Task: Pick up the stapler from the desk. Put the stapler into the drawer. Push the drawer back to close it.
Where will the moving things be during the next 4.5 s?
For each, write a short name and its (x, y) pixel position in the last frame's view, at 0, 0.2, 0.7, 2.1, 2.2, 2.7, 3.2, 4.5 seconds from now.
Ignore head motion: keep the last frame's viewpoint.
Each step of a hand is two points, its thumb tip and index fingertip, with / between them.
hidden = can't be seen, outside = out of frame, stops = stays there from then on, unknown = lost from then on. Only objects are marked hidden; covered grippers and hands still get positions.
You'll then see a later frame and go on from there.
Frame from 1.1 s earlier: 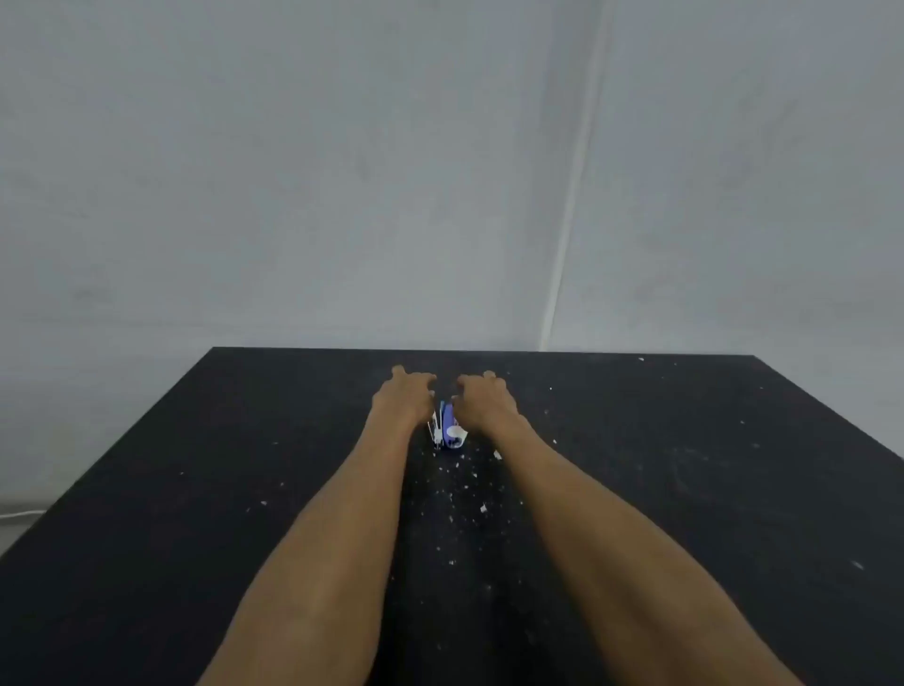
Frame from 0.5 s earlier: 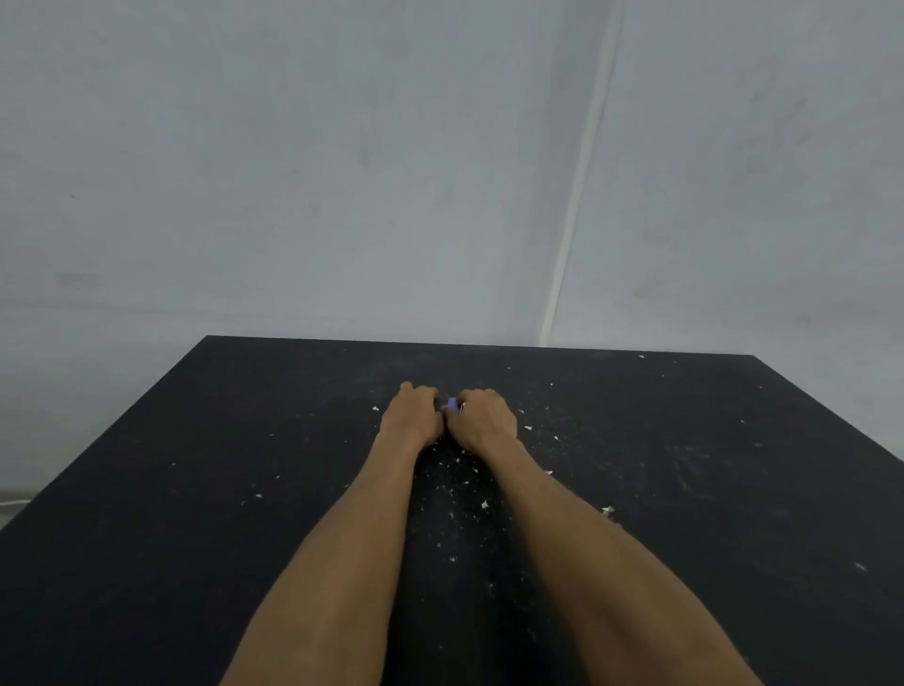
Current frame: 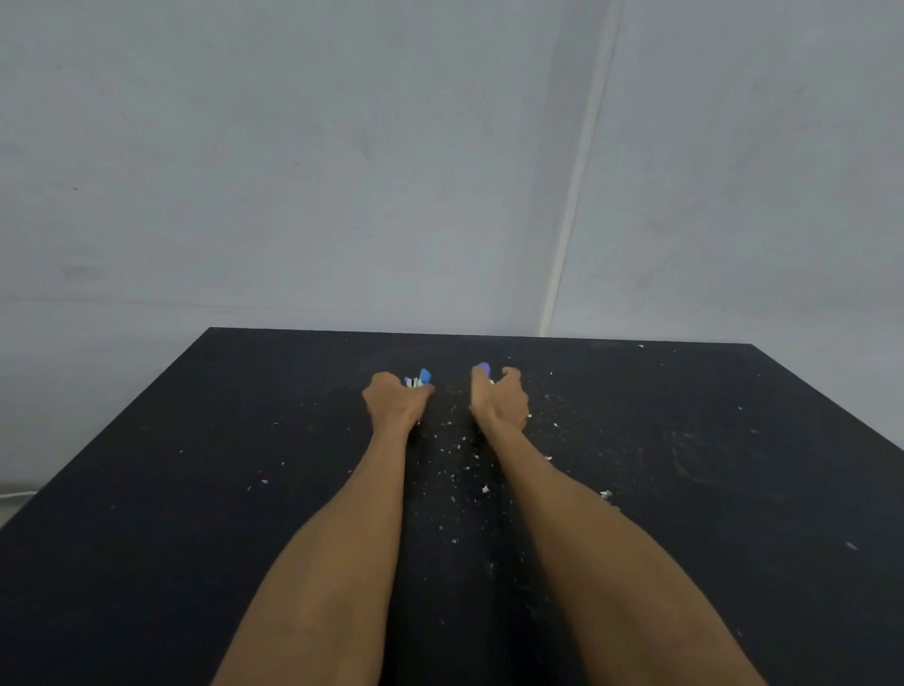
light blue and metal stapler: (420, 385) (430, 391) (531, 437) outside outside outside outside hidden
purple and white stapler: (486, 376) (502, 383) (596, 410) outside outside outside hidden outside
left hand: (430, 388)/(414, 397) (427, 379)/(431, 391) (532, 348)/(550, 413) outside outside outside outside outside
right hand: (478, 366)/(502, 373) (483, 364)/(487, 384) (572, 382)/(585, 415) outside outside outside outside outside

